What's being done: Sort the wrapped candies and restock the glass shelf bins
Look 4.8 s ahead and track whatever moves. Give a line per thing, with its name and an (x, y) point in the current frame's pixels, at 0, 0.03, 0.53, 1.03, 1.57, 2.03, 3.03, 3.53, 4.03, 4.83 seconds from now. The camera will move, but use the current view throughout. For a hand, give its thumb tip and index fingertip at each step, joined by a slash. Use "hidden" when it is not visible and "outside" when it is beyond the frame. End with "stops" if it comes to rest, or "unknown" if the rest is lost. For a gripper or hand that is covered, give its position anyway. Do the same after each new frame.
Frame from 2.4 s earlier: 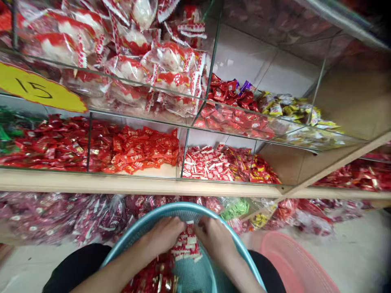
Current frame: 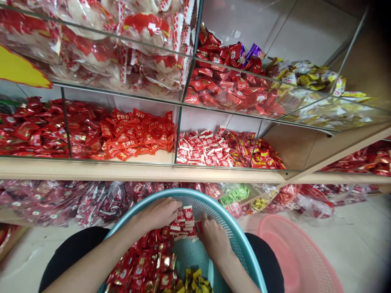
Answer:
small red-and-white wrapped candy: (199, 228) (199, 228) (197, 233) (197, 237) stops
small red-and-white wrapped candy: hidden hidden hidden hidden hidden (192, 141) (199, 229) stops
right hand: (204, 228)/(202, 221) (204, 228)/(202, 221) (204, 226)/(200, 224) (207, 220)/(208, 214) (181, 148)/(187, 149) (184, 152)/(188, 150) (207, 226)/(203, 221) (202, 226)/(200, 223) (200, 210)/(203, 211) (185, 147)/(176, 138)

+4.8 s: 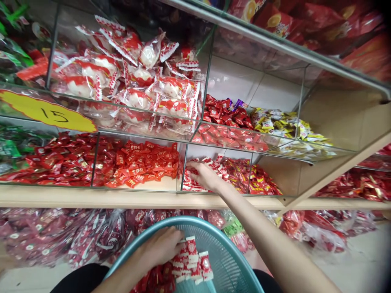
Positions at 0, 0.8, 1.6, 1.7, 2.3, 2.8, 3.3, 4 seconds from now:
small red-and-white wrapped candy: hidden (204, 201) (204, 257) stops
right hand: (191, 174)/(183, 166) (208, 210)/(206, 192) (209, 257)/(206, 257) (207, 257)/(205, 256) (218, 280)/(210, 261) (218, 269)/(212, 258) (196, 183)/(194, 179) (193, 184)/(188, 176)

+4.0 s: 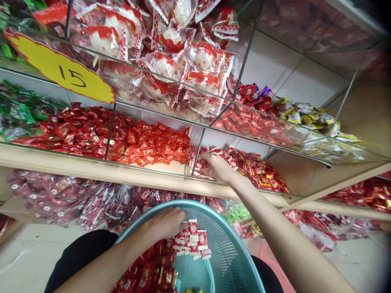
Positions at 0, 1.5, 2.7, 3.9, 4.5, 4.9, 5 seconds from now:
small red-and-white wrapped candy: hidden hidden hidden (214, 217) (202, 232) stops
right hand: (202, 170)/(198, 162) (208, 236)/(205, 230) (215, 172)/(211, 170) (224, 213)/(220, 216) (208, 224)/(207, 233) (206, 229)/(204, 225) (205, 232)/(203, 226)

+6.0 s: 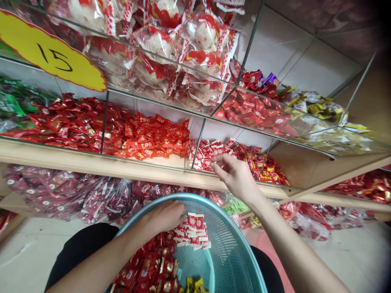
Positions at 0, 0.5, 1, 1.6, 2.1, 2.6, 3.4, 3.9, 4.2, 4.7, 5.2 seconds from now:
small red-and-white wrapped candy: hidden hidden (204, 162) (200, 222) (199, 222) (199, 221) (199, 221) (199, 221) hidden hidden hidden
small red-and-white wrapped candy: hidden hidden hidden hidden hidden hidden hidden (215, 169) (197, 220) (185, 220) (186, 220)
left hand: (186, 217)/(182, 218) (186, 218)/(182, 218) (185, 218)/(182, 217) (186, 218)/(181, 218) (185, 218)/(181, 218) (185, 217)/(184, 217) (185, 218)/(180, 217) (184, 217)/(180, 217) (177, 214)/(176, 221) (178, 213)/(177, 219) (178, 214)/(175, 222)
right hand: (211, 166)/(210, 165) (194, 166)/(196, 162) (203, 160)/(205, 164) (209, 230)/(203, 232) (204, 229)/(200, 233) (210, 211)/(205, 208) (197, 163)/(196, 166) (224, 176)/(222, 176) (208, 224)/(202, 224) (190, 224)/(186, 227) (190, 225)/(189, 231)

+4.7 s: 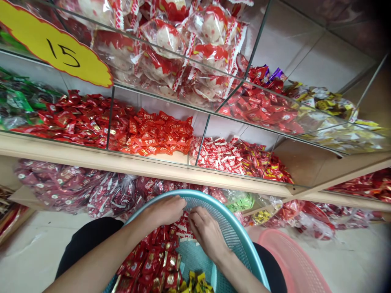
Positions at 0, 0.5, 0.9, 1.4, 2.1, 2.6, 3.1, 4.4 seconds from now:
right hand: (193, 219)/(189, 222) (193, 221)/(192, 226) (186, 229)/(188, 222) (193, 227)/(190, 221) (185, 229)/(190, 222) (190, 225)/(192, 220) (228, 154)/(226, 151) (212, 214)/(208, 215)

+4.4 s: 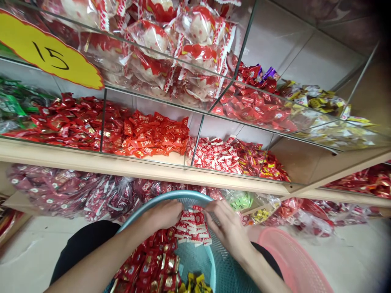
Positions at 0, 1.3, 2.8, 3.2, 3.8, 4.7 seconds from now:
teal plastic basket of candies: (188, 251) (188, 251) (188, 251) (187, 252) (191, 252) (194, 262)
left hand: (179, 213)/(181, 216) (181, 214)/(179, 219) (178, 210)/(177, 217) (183, 217)/(181, 213) (188, 213)/(181, 215) (180, 226)/(180, 222)
right hand: (209, 215)/(205, 216) (220, 171)/(217, 169) (200, 206)/(196, 203) (196, 207)/(192, 208) (206, 203)/(201, 201) (216, 204)/(211, 207)

